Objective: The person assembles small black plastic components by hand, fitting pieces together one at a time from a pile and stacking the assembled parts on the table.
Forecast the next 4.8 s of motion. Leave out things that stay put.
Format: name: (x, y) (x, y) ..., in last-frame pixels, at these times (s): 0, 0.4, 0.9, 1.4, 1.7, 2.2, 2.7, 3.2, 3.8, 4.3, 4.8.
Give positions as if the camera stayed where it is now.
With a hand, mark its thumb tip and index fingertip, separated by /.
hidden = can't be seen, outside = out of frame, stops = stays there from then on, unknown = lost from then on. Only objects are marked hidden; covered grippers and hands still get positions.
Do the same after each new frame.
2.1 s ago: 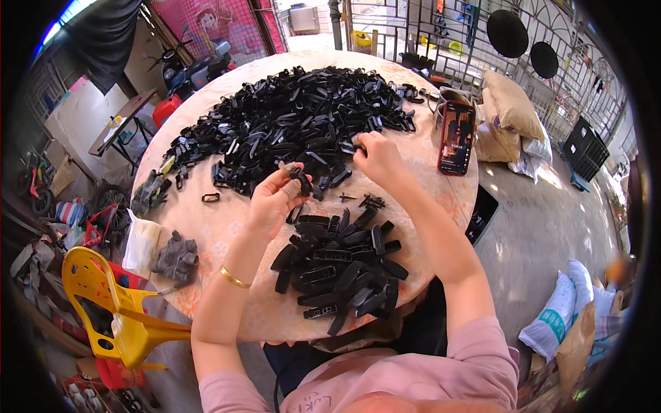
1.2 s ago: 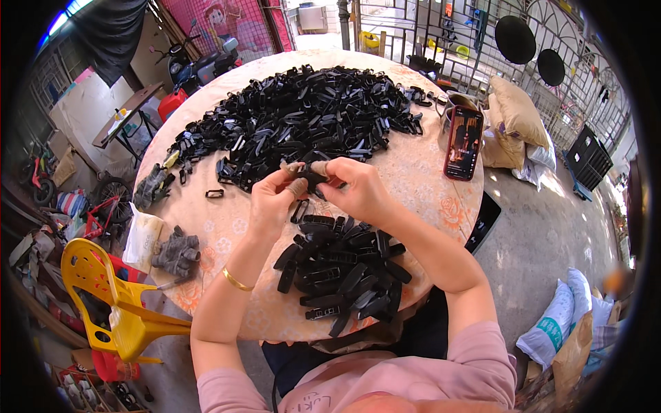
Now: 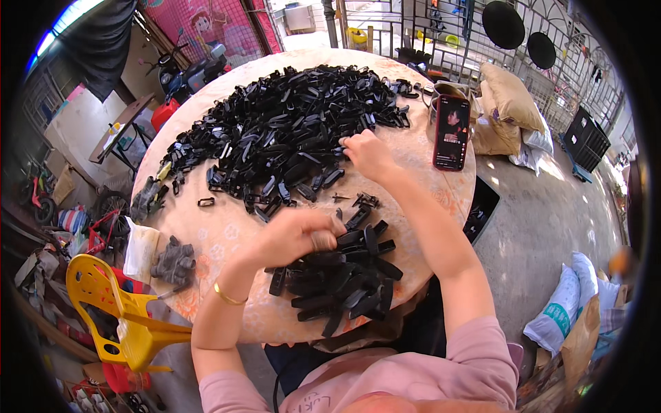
black plastic buckle frame: hidden (314, 190) (293, 176) hidden hidden hidden hidden hidden hidden hidden hidden
black plastic clip cover: hidden (342, 149) (303, 179) (299, 177) (297, 181) (298, 184) hidden hidden hidden hidden hidden
black plastic clip cover: hidden hidden hidden hidden hidden hidden hidden (308, 169) (297, 173) (299, 183) hidden
left hand: (330, 243)/(332, 228) (304, 199)/(314, 184) (292, 181)/(297, 172) unknown
right hand: (345, 153)/(342, 144) (338, 155)/(345, 149) (306, 186)/(305, 171) (311, 186)/(305, 167) (305, 191)/(305, 176) (306, 198)/(304, 182) (335, 186)/(328, 177) (316, 175)/(320, 167) (307, 185)/(306, 172) (301, 205)/(302, 187) (360, 148)/(348, 142)

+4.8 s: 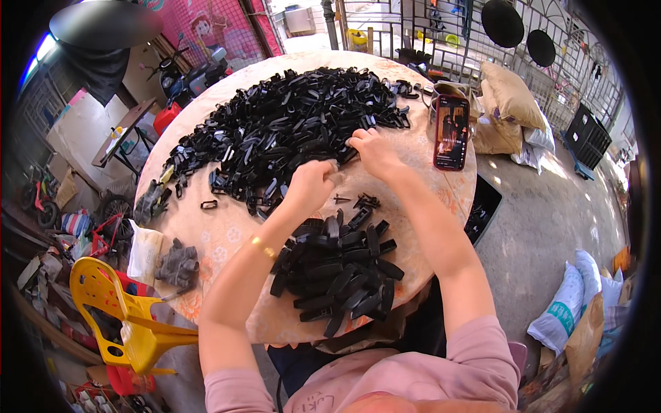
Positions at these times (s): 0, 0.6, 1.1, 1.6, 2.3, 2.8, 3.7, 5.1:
black plastic clip cover: hidden (318, 169) (303, 180) (305, 186) (306, 198) hidden hidden hidden
left hand: (339, 179)/(333, 178) (304, 176)/(300, 161) (298, 189)/(302, 177) (303, 188)/(307, 182) (303, 202)/(301, 186) (289, 182)/(288, 176) (292, 186)/(289, 178) (305, 183)/(300, 172)
right hand: (364, 150)/(351, 143) (321, 179)/(316, 144) (308, 187)/(304, 168) (307, 199)/(307, 181) (314, 203)/(301, 175) (303, 211)/(288, 164) (308, 227)/(294, 169) (339, 165)/(332, 160)

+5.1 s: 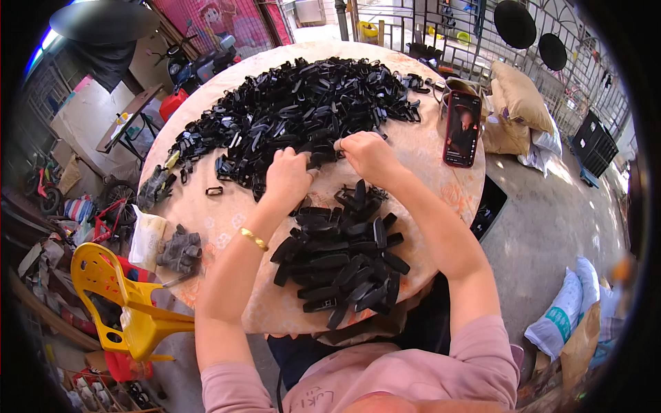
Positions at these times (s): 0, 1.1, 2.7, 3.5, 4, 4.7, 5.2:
black plastic clip cover: (328, 153) (309, 173) hidden hidden hidden hidden hidden
black plastic clip cover: hidden hidden (343, 137) (310, 166) (307, 173) (351, 237) hidden
left hand: (311, 173)/(307, 161) (304, 177)/(306, 163) (278, 181)/(276, 173) (300, 172)/(301, 162) (295, 168)/(298, 159) (356, 242)/(357, 223) (287, 172)/(283, 166)
right hand: (346, 155)/(340, 150) (318, 172)/(320, 165) (352, 146)/(345, 141) (315, 177)/(310, 158) (310, 185)/(310, 167) (322, 182)/(310, 172) (324, 169)/(319, 152)

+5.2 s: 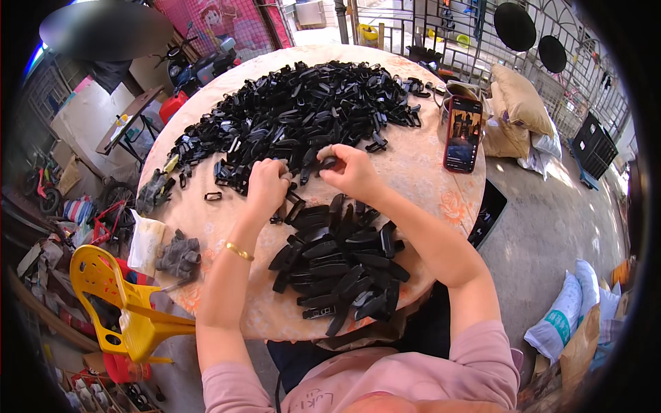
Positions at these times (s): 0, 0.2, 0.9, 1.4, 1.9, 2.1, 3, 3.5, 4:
black plastic clip cover: (327, 163) (324, 155) (305, 167) (310, 179) hidden hidden hidden hidden hidden
black plastic clip cover: hidden hidden hidden hidden hidden (368, 134) (309, 168) (313, 175) hidden
left hand: (287, 177)/(283, 171) (298, 175)/(295, 161) (301, 174)/(301, 161) (297, 177)/(301, 162) (326, 197)/(318, 189) (305, 171)/(298, 162) (303, 171)/(304, 160) (302, 172)/(307, 160) (335, 208)/(329, 204)
right hand: (324, 175)/(319, 158) (321, 163)/(319, 151) (315, 181)/(317, 168) (306, 199)/(309, 182) (367, 139)/(372, 126) (363, 140)/(366, 124) (316, 176)/(317, 161) (312, 192)/(317, 177) (332, 175)/(334, 166)

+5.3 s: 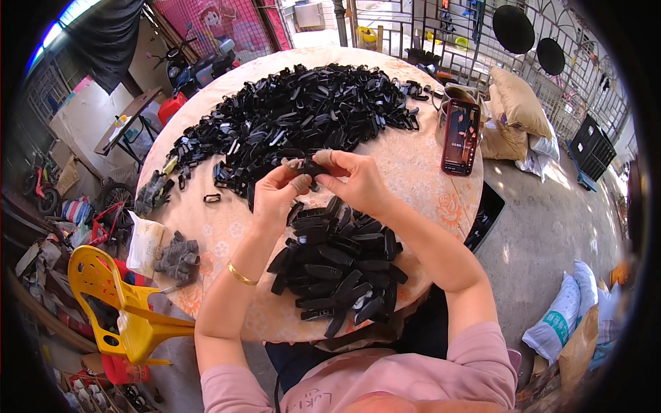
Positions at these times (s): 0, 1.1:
black plastic clip cover: (313, 169) (315, 194)
left hand: (305, 176)/(305, 163) (314, 194)/(314, 176)
right hand: (322, 176)/(318, 156) (316, 195)/(308, 181)

